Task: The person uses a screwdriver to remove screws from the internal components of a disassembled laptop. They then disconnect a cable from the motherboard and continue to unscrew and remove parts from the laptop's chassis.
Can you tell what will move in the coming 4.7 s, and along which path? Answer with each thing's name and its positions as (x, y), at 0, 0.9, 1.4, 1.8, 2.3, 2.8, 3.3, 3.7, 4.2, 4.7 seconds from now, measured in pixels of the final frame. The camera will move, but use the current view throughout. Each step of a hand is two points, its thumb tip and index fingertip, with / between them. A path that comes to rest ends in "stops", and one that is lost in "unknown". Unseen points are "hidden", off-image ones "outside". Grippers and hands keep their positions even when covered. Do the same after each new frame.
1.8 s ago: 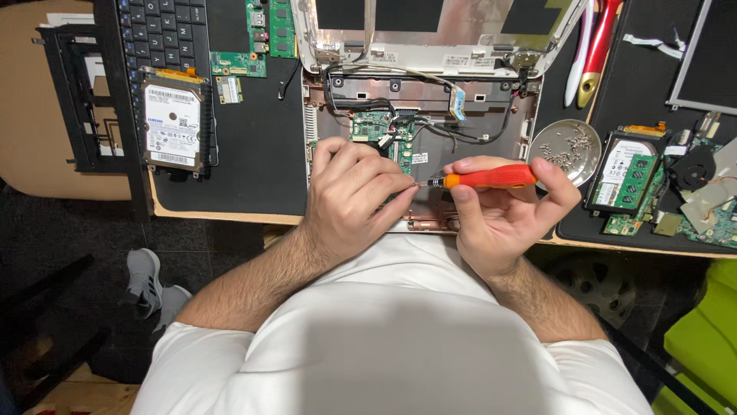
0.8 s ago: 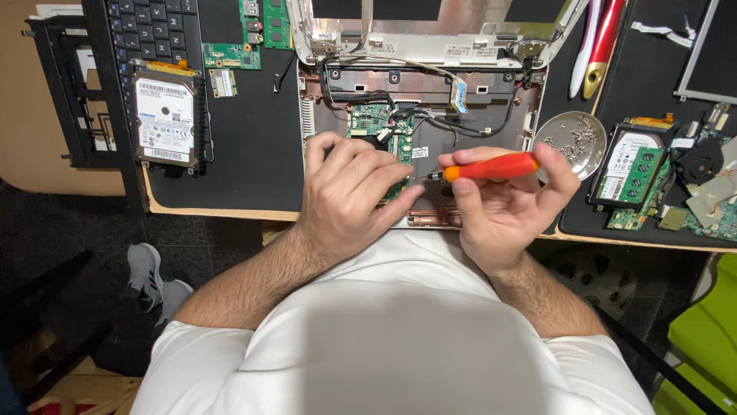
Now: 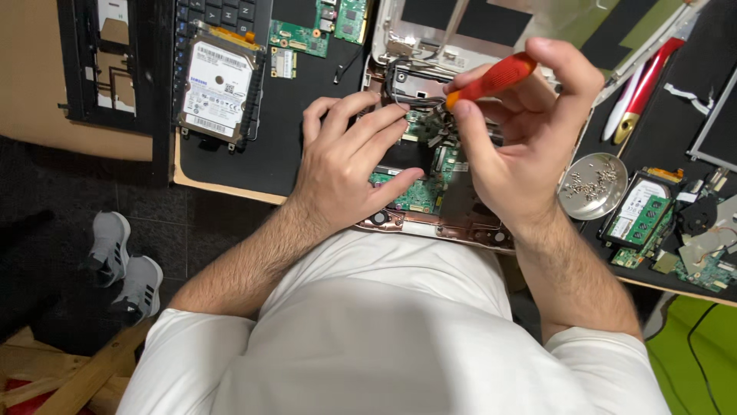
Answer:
orange-red handled screwdriver: (484, 84) (453, 93) (451, 93) (437, 105) (428, 98) (429, 96) (421, 101) (433, 97) (428, 99) (434, 91)
left hand: (424, 165)/(404, 123) (410, 145)/(399, 122) stops
right hand: (461, 100)/(529, 53) (436, 104)/(489, 76) (434, 106)/(483, 77) (434, 114)/(461, 93) (423, 100)/(443, 87) (432, 99)/(444, 75) (431, 106)/(435, 96) (420, 100)/(456, 87) (425, 105)/(448, 88) (421, 92)/(450, 71)

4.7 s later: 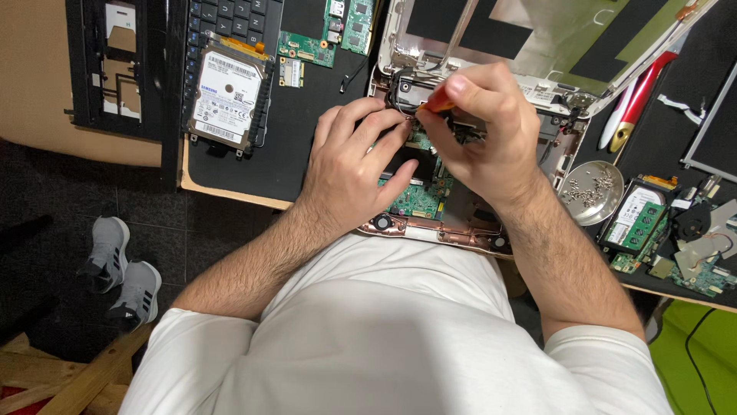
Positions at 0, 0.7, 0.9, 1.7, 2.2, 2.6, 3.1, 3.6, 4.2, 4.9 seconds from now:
orange-red handled screwdriver: (439, 101) (425, 113) (428, 110) (430, 113) (422, 116) (430, 116) (425, 114) (429, 113) stops
right hand: (425, 102)/(455, 84) (416, 113)/(440, 108) (419, 108)/(438, 98) (417, 111)/(447, 103) (422, 114)/(434, 108) (417, 113)/(451, 109) (432, 113)/(442, 112) (429, 106)/(444, 107) (423, 107)/(450, 103) (425, 109)/(452, 112)

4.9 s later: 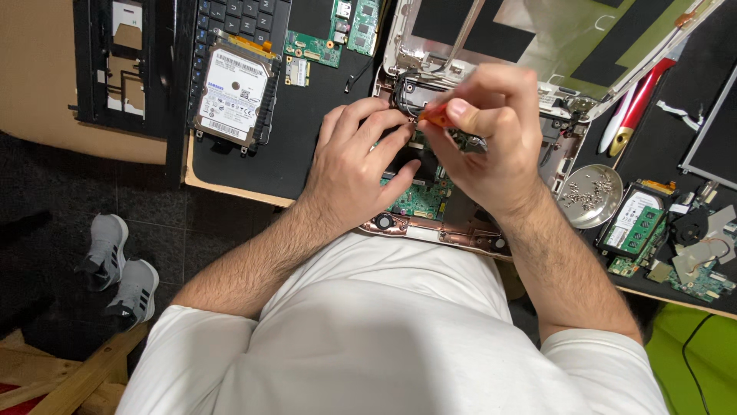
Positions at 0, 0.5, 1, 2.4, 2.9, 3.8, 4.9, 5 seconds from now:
orange-red handled screwdriver: (438, 114) (434, 115) (440, 112) (473, 123) (542, 219) (525, 216) (474, 203) (476, 203)
left hand: (415, 155)/(408, 130) (416, 157)/(408, 130) (415, 156)/(409, 130) (415, 157)/(413, 127) (421, 162)/(418, 126) (429, 239)/(431, 182) outside outside
right hand: (429, 110)/(458, 112) (430, 109)/(452, 114) (428, 114)/(455, 103) (452, 132)/(495, 107) (528, 231)/(564, 209) (517, 224)/(529, 186) (467, 211)/(471, 182) (469, 211)/(473, 182)

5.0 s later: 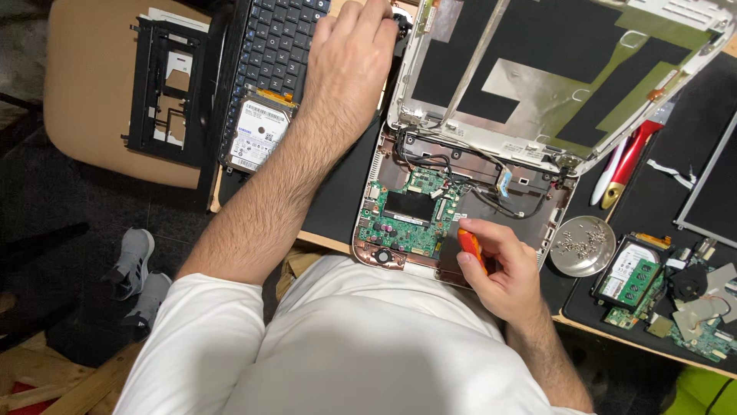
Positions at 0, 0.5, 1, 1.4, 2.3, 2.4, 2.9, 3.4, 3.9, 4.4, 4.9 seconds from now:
orange-red handled screwdriver: (470, 246) (476, 248) (478, 252) (509, 254) (449, 270) (445, 269) (420, 229) (413, 212) (413, 216) stops
small silver and black cooling fan: (400, 24) (371, 64) (360, 88) (353, 83) (409, 240) (409, 240) (398, 200) (396, 172) stops
left hand: (376, 43)/(386, 35) (346, 74)/(359, 62) (372, 116)/(345, 69) (358, 99)/(336, 64) (400, 250)/(403, 233) (401, 249)/(402, 230) (391, 211)/(392, 195) (384, 180)/(392, 165) (384, 180)/(394, 156) (382, 178)/(385, 157) (389, 181)/(391, 152)
right hand: (463, 253)/(467, 226) (469, 255)/(474, 228) (470, 261)/(478, 235) (500, 264)/(497, 233) (432, 243)/(429, 247) (427, 246)/(426, 249) (419, 215)/(421, 210) (421, 199)/(416, 187) (424, 202)/(411, 184) (420, 202)/(409, 185) (419, 195)/(410, 180)

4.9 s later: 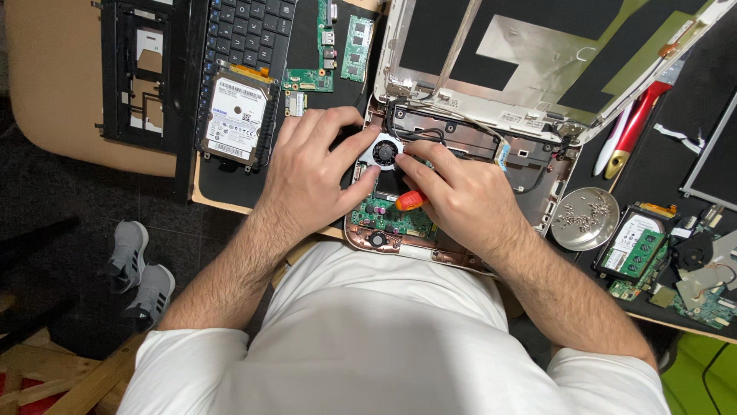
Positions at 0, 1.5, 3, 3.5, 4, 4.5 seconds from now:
left hand: (378, 162)/(378, 130) (376, 165)/(379, 160) (376, 168)/(371, 161) (366, 162)/(371, 163) (372, 162)/(373, 166) (373, 162)/(375, 159)
right hand: (411, 175)/(400, 160) (412, 189)/(399, 166) (405, 192)/(395, 168) (410, 185)/(395, 170) (411, 174)/(404, 175) (413, 178)/(402, 176)

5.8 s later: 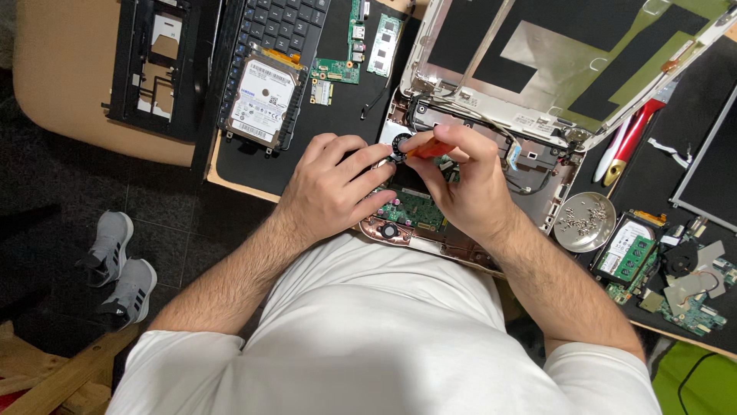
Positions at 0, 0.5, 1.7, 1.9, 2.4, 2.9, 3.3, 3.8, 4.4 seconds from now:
orange-red handled screwdriver: (428, 150) (409, 159) hidden hidden hidden (402, 166) (404, 166) stops
right hand: (406, 154)/(437, 124) (401, 157)/(410, 144) (399, 162)/(390, 161) (403, 155)/(391, 148) (407, 153)/(394, 148) (404, 157)/(405, 152) (406, 157)/(409, 153) (401, 157)/(399, 152) (406, 151)/(414, 148)

